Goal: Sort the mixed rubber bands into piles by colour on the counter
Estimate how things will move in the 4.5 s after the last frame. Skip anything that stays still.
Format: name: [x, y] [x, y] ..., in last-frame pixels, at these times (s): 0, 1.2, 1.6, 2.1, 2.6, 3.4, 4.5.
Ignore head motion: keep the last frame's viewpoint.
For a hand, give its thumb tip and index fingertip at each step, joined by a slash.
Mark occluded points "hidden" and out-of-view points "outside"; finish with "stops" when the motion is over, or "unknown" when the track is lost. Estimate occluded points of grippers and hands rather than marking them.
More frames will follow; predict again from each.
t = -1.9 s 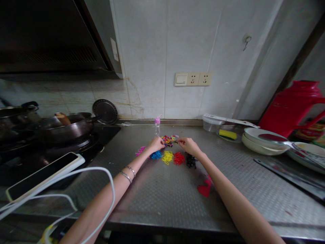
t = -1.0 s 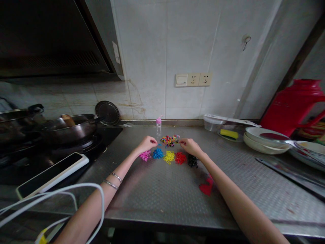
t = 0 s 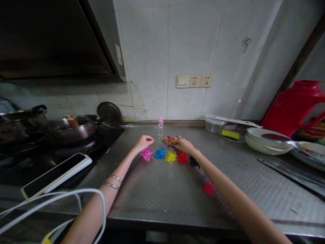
red rubber band: hidden hidden hidden hidden hidden [165, 143] [182, 155]
left hand: [154, 141]/[155, 142] [149, 139]/[149, 142] [149, 141]/[149, 144] [149, 139]/[149, 143] [157, 143]/[157, 145] [165, 144]/[166, 145] [182, 156]/[183, 156]
right hand: [175, 146]/[174, 146] [164, 147]/[161, 147] [159, 149]/[152, 148] [191, 143]/[185, 141] [198, 144]/[194, 144] [196, 144]/[193, 144] [202, 151]/[199, 147]

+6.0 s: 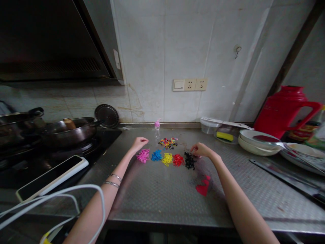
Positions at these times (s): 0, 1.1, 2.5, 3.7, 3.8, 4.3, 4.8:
left hand: [149, 142]/[149, 142] [150, 145]/[151, 145] [157, 150]/[158, 150] [165, 147]/[165, 148] [163, 145]/[164, 146] [161, 143]/[162, 143] [166, 144]/[167, 144]
right hand: [195, 155]/[191, 153] [197, 153]/[193, 152] [193, 150]/[189, 149] [191, 149]/[188, 148] [191, 148]/[188, 148] [187, 145]/[185, 143] [168, 147]/[167, 143]

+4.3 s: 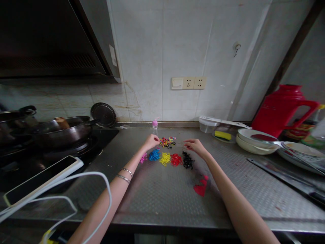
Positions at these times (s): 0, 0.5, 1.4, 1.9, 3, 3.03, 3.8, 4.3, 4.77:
left hand: [159, 143]/[160, 142] [164, 143]/[165, 143] [165, 142]/[166, 142] [169, 146]/[170, 146] [167, 143]/[167, 144] [167, 144]/[167, 144] [166, 144]/[166, 145] [169, 149]/[169, 150] [157, 146]/[159, 146]
right hand: [185, 144]/[183, 143] [166, 146]/[165, 143] [178, 135]/[176, 135] [174, 136]/[168, 137] [173, 133]/[165, 135] [173, 133]/[165, 135] [168, 144]/[166, 141] [169, 146]/[168, 146] [172, 142]/[172, 142]

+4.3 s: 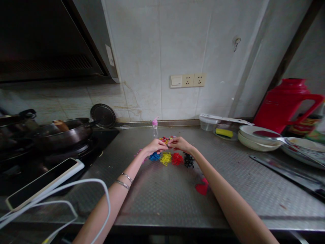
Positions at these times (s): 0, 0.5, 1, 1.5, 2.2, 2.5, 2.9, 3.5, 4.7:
yellow rubber band: hidden hidden hidden hidden hidden [171, 146] [171, 145] [174, 138] [188, 143]
left hand: [169, 149]/[169, 150] [158, 146]/[159, 145] [157, 147]/[159, 148] [161, 142]/[162, 144] [146, 142]/[148, 141] [145, 142]/[147, 142] [145, 141]/[147, 141] [145, 142]/[147, 141] [147, 143]/[149, 143]
right hand: [169, 146]/[168, 145] [172, 141]/[172, 141] [173, 141]/[173, 140] [160, 147]/[160, 147] [173, 145]/[170, 146] [172, 147]/[170, 148] [173, 146]/[172, 147] [175, 139]/[175, 140] [192, 145]/[188, 144]

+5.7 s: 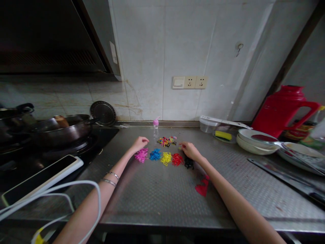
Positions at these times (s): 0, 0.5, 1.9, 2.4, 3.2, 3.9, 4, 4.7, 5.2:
yellow rubber band: [180, 147] [165, 152] hidden hidden hidden hidden hidden hidden hidden
left hand: [147, 142]/[150, 142] [158, 150]/[159, 149] [158, 152]/[157, 152] [158, 160]/[160, 156] [159, 157]/[161, 151] [157, 144]/[158, 143] [152, 141]/[153, 139] [143, 142]/[145, 140] [143, 137]/[146, 136]
right hand: [182, 148]/[179, 146] [168, 152]/[162, 150] [173, 149]/[169, 150] [165, 159]/[161, 156] [168, 153]/[165, 154] [174, 148]/[171, 149] [177, 147]/[173, 147] [175, 142]/[171, 140] [177, 143]/[173, 143]

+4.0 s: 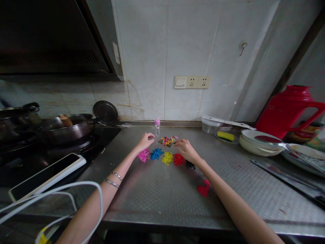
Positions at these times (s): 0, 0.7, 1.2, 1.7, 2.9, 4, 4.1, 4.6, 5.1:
black rubber band: hidden [173, 139] [176, 139] [176, 136] [174, 136] [188, 138] [191, 145] hidden hidden
left hand: [154, 140]/[155, 139] [145, 142]/[147, 140] [145, 137]/[147, 136] [159, 131]/[160, 129] [175, 140]/[175, 140] [183, 149]/[185, 149] [176, 142]/[178, 142] [161, 139]/[162, 139] [163, 145]/[165, 144]
right hand: [178, 147]/[174, 147] [177, 141]/[172, 140] [179, 143]/[175, 143] [178, 138]/[175, 137] [175, 136]/[172, 135] [191, 140]/[188, 139] [194, 146]/[191, 145] [193, 150]/[189, 148] [187, 146]/[184, 145]

